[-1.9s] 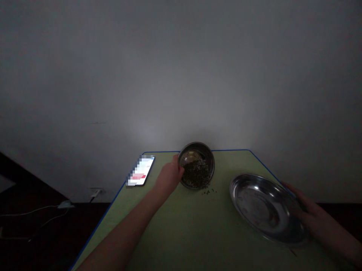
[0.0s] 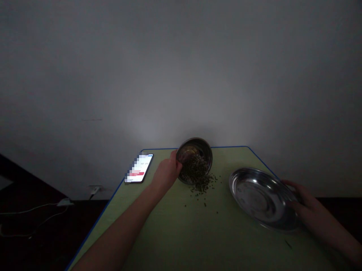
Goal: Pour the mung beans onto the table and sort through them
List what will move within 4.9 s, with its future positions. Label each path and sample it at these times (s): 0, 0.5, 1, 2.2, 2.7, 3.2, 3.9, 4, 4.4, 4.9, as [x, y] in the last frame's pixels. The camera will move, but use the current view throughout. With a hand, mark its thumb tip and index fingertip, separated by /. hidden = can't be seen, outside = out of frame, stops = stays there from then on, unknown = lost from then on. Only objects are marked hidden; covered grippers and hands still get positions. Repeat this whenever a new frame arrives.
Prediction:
wide shallow steel dish: hidden hidden hidden [262, 197] [263, 197] [262, 194] [256, 182] [256, 182] stops
pile of mung beans: [196, 172] [197, 173] [197, 174] [198, 176] [197, 177] [196, 178] [196, 185] stops

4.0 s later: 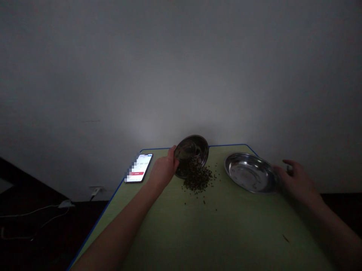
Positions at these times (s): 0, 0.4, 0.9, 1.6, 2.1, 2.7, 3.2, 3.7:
small round steel bowl: [192, 156] [192, 156] [192, 155] [193, 154] [192, 154] [194, 154] [193, 153] [186, 149]
left hand: [175, 158]/[173, 147] [175, 159]/[174, 146] [175, 159]/[173, 146] [175, 159]/[174, 147] [174, 159]/[173, 146] [175, 159]/[176, 145] [173, 159]/[176, 144] [167, 157]/[166, 142]

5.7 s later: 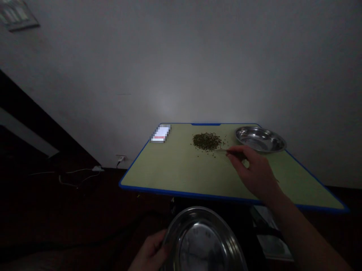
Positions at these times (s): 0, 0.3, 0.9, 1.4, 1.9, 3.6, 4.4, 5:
small round steel bowl: [203, 247] [201, 238] [209, 231] [205, 228] [201, 228] [199, 227] [195, 228] [199, 229]
clear plastic protractor: [224, 152] [249, 205] hidden hidden hidden hidden hidden hidden
left hand: [177, 241]/[180, 240] [184, 228]/[188, 228] [190, 217]/[193, 214] [186, 220]/[185, 219] [180, 220]/[180, 215] [180, 221]/[181, 213] [166, 219]/[167, 209] [179, 220]/[180, 211]
right hand: [230, 156]/[228, 153] [258, 211]/[255, 202] [235, 224]/[232, 231] [224, 220]/[219, 220] [222, 221]/[216, 221] [222, 248]/[220, 233] [219, 226]/[217, 221] [220, 225]/[216, 219]

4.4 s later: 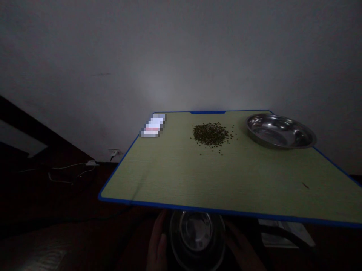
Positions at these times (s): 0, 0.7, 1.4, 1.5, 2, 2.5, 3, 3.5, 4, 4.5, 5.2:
clear plastic protractor: hidden hidden hidden hidden hidden [247, 157] [235, 140] [232, 141] [226, 143] [219, 145] [215, 147]
left hand: [161, 232]/[163, 215] [178, 232]/[179, 217] [171, 231]/[174, 223] [170, 231]/[173, 223] [160, 232]/[160, 223] [147, 222]/[154, 214] [159, 168]/[161, 173] stops
right hand: [224, 232]/[221, 222] [226, 233]/[220, 223] [226, 238]/[222, 232] [226, 237]/[221, 234] unknown

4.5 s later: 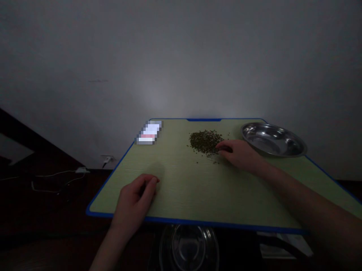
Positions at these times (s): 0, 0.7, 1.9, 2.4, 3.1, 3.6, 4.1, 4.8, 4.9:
clear plastic protractor: [216, 154] [212, 155] [212, 159] [211, 156] [202, 160] [207, 174] [212, 177] [201, 185] [201, 186]
left hand: [157, 180]/[158, 186] [156, 179]/[157, 186] [156, 179]/[157, 185] [157, 178]/[158, 183] [153, 176]/[154, 173] [152, 177]/[152, 172] [148, 178]/[149, 175] stops
right hand: [221, 151]/[215, 149] [216, 151]/[210, 150] [216, 154]/[210, 154] [215, 150]/[209, 150] [205, 155]/[199, 155] [211, 168]/[206, 167] [215, 170]/[212, 169] [205, 179]/[200, 176] [204, 181]/[199, 177]

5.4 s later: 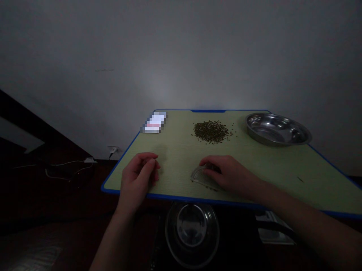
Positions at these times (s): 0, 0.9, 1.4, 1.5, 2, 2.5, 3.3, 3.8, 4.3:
clear plastic protractor: [202, 177] [198, 185] [197, 187] [196, 188] [195, 188] [194, 188] [194, 192] [204, 167] [224, 130]
left hand: [155, 160]/[157, 158] [156, 161]/[158, 159] [156, 160]/[158, 159] [156, 160]/[158, 159] [157, 161]/[159, 159] [156, 161]/[158, 159] [142, 174]/[145, 169] [154, 162]/[155, 159] [162, 159]/[163, 157]
right hand: [205, 170]/[199, 168] [201, 178]/[194, 178] [199, 181]/[192, 180] [199, 181]/[192, 181] [198, 182]/[191, 181] [197, 182]/[189, 181] [198, 185]/[191, 183] [209, 162]/[205, 159] [226, 128]/[222, 127]

